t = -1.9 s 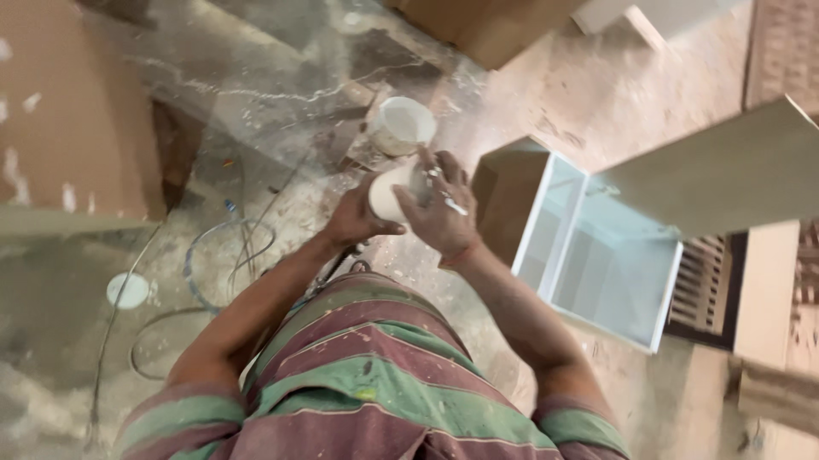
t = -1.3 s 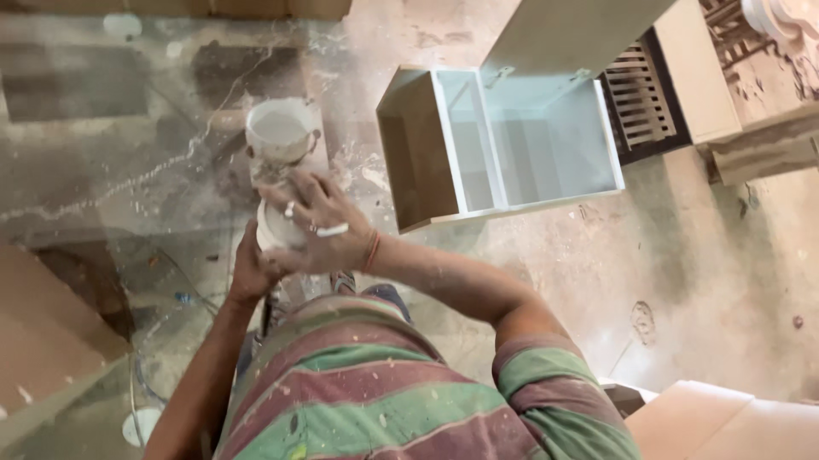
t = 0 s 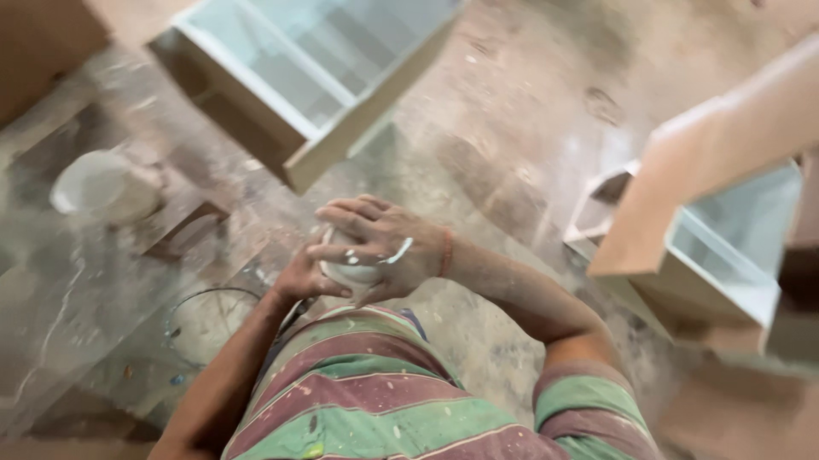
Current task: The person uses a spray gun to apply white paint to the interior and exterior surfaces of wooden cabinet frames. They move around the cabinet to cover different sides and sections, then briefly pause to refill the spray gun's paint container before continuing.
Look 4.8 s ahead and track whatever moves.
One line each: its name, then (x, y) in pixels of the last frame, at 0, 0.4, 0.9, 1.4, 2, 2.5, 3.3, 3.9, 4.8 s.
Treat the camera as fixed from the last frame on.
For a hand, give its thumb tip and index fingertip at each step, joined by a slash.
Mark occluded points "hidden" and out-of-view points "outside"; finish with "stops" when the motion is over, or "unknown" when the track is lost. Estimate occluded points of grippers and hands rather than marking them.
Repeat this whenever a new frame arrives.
spray gun with white paint cup: (340, 266) (381, 259) (443, 293) (534, 317) (642, 343) (689, 319) (743, 369) (771, 388) (810, 374)
left hand: (347, 294)/(352, 241) (378, 290)/(394, 230) (426, 317)/(453, 279) (514, 340)/(534, 296) (608, 363)/(624, 328) (643, 337)/(663, 315) (705, 382)/(713, 363) (740, 407)/(747, 386) (802, 401)/(807, 345)
right hand: (351, 305)/(312, 252) (393, 294)/(381, 239) (439, 312)/(469, 263) (542, 335)/(576, 300) (662, 361)/(701, 333) (717, 321)/(762, 309) (769, 381)/(810, 365) (789, 399)/outside (746, 404)/(774, 396)

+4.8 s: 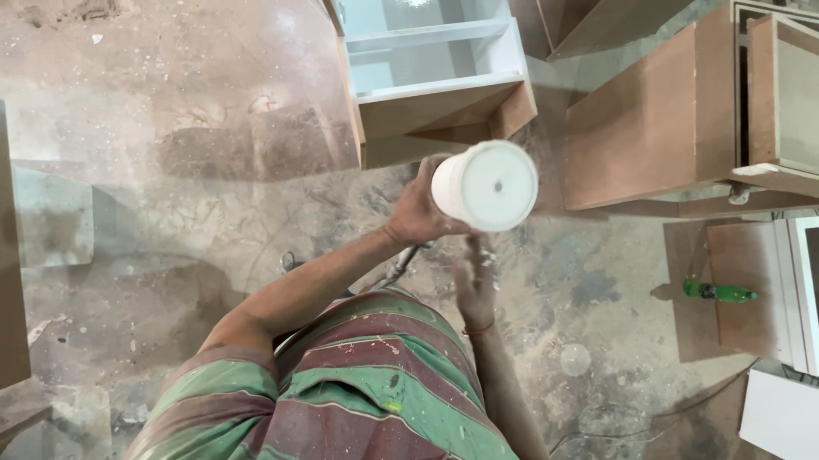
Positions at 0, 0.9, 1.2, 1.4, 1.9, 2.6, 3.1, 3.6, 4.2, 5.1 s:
spray gun with white paint cup: (467, 192) (592, 224) (662, 183) (735, 120) outside outside outside outside outside outside
blue air hose: (390, 279) (390, 279) (515, 248) (538, 232) (485, 214) (389, 198) (402, 213) (438, 171) (450, 128) (519, 49)
left hand: (474, 234)/(450, 156) (595, 264)/(577, 181) (547, 217)/(542, 178) (530, 249)/(527, 239) (414, 226)/(409, 218) (390, 242)/(408, 253) (430, 260)/(453, 277) (474, 218)/(498, 219) (491, 176)/(514, 177) (541, 77)/(545, 86)
right hand: (457, 261)/(479, 225) (529, 248)/(550, 238) (577, 206)/(602, 188) (649, 144)/(685, 121) outside outside outside outside outside outside

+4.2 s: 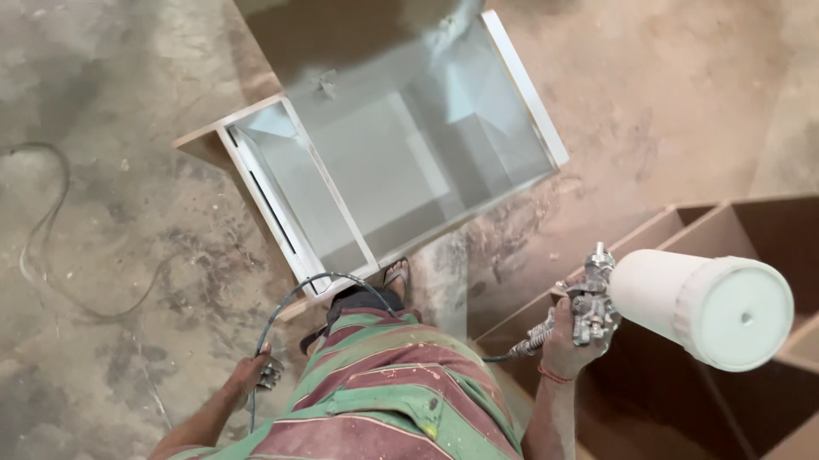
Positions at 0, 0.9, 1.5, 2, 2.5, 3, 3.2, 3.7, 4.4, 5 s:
spray gun with white paint cup: (640, 291) (692, 79) (632, 59) (597, 50) (559, 59) (424, 143) (377, 181) (331, 126) (347, 171) (361, 150)
blue air hose: (320, 276) (406, 326) (449, 320) (507, 301) (524, 308) (514, 338) (503, 358) (480, 331) (499, 344) (495, 348)
left hand: (272, 336)/(286, 362) (395, 360)/(401, 367) (424, 337)/(429, 352) (493, 320)/(496, 333) (506, 335)/(504, 344) (481, 365)/(491, 379) (474, 379)/(485, 390) (458, 386)/(467, 395) (475, 380)/(477, 385) (473, 373)/(478, 379)
right hand: (563, 302)/(606, 288) (622, 138)/(644, 91) (597, 126)/(598, 75) (597, 113)/(579, 89) (572, 115)/(552, 100) (468, 180)/(447, 174) (427, 208)/(399, 198) (360, 171)/(332, 137) (392, 203)/(372, 193) (400, 187)/(378, 171)

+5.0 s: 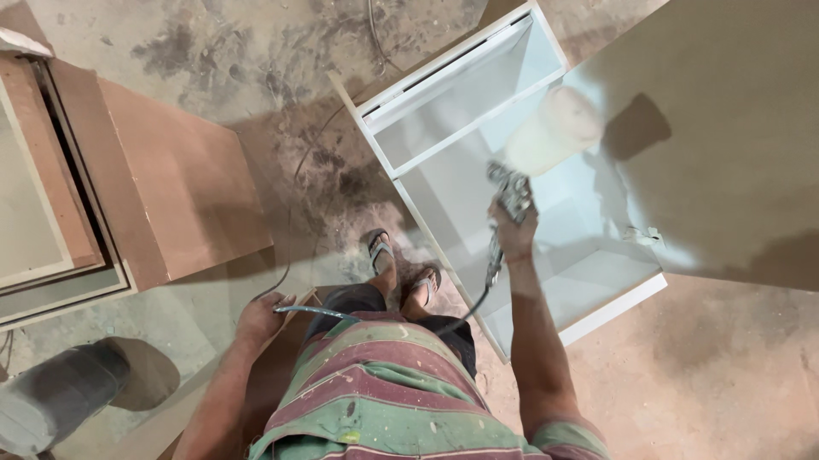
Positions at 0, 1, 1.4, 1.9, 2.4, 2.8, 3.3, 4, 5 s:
spray gun with white paint cup: (531, 156) (516, 172) (560, 136) (548, 105) (480, 130) (462, 104) (465, 106) (593, 42) (509, 142)
blue air hose: (326, 312) (328, 311) (332, 317) (339, 314) (346, 314) (349, 313) (349, 306) (398, 303) (347, 306)
left hand: (297, 292)/(289, 299) (302, 294)/(294, 301) (304, 302)/(298, 300) (326, 301)/(315, 302) (325, 299)/(316, 297) (330, 296)/(322, 297) (332, 289)/(324, 291) (340, 293)/(334, 292) (331, 288)/(321, 291)
right hand: (493, 200)/(508, 176) (482, 223)/(492, 202) (515, 182)/(537, 159) (506, 166)/(531, 127) (467, 199)/(476, 155) (462, 180)/(468, 129) (461, 181)/(465, 138) (543, 99)/(555, 91) (483, 210)/(494, 177)

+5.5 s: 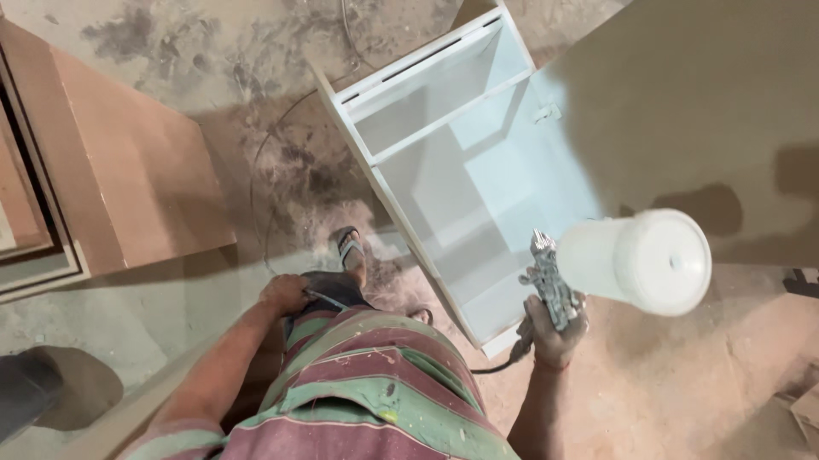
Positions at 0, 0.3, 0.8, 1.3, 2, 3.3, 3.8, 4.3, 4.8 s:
spray gun with white paint cup: (584, 261) (610, 346) (609, 382) (522, 371) (660, 350) (509, 260) (502, 248) (524, 305) (498, 227)
blue air hose: (328, 299) (372, 316) (447, 375) (439, 377) (486, 409) (246, 247) (210, 205) (271, 231) (220, 190)
left hand: (324, 293)/(311, 286) (369, 313)/(359, 294) (468, 350)/(461, 324) (532, 412)/(511, 336) (464, 415)/(467, 385) (234, 229)/(216, 230) (216, 185)/(188, 183) (254, 180)/(234, 175) (233, 169)/(211, 163)
right hand: (533, 302)/(545, 276) (565, 371)/(577, 349) (575, 410)/(583, 393) (491, 385)/(492, 373) (634, 381)/(625, 346) (460, 264)/(472, 264) (454, 242)/(470, 244) (486, 283)/(498, 291) (454, 225)/(465, 225)

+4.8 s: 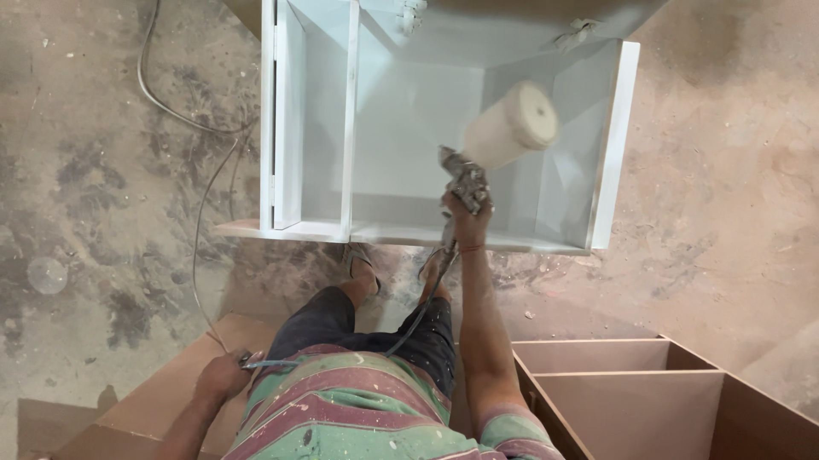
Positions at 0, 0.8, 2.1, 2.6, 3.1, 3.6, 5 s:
spray gun with white paint cup: (484, 148) (474, 154) (557, 166) (627, 183) (536, 159) (734, 225) outside
blue air hose: (279, 363) (281, 355) (292, 342) (344, 327) (292, 335) (353, 314) (555, 311)
left hand: (264, 349)/(250, 360) (260, 344)/(248, 356) (275, 328)/(264, 338) (288, 330)/(275, 330) (276, 325)/(264, 332) (346, 314)/(334, 319) (552, 330)/(546, 347)
right hand: (449, 192)/(457, 181) (441, 199)/(451, 184) (500, 200)/(516, 191) (558, 201)/(598, 195) (487, 204)/(503, 185) (636, 241)/(688, 223) outside

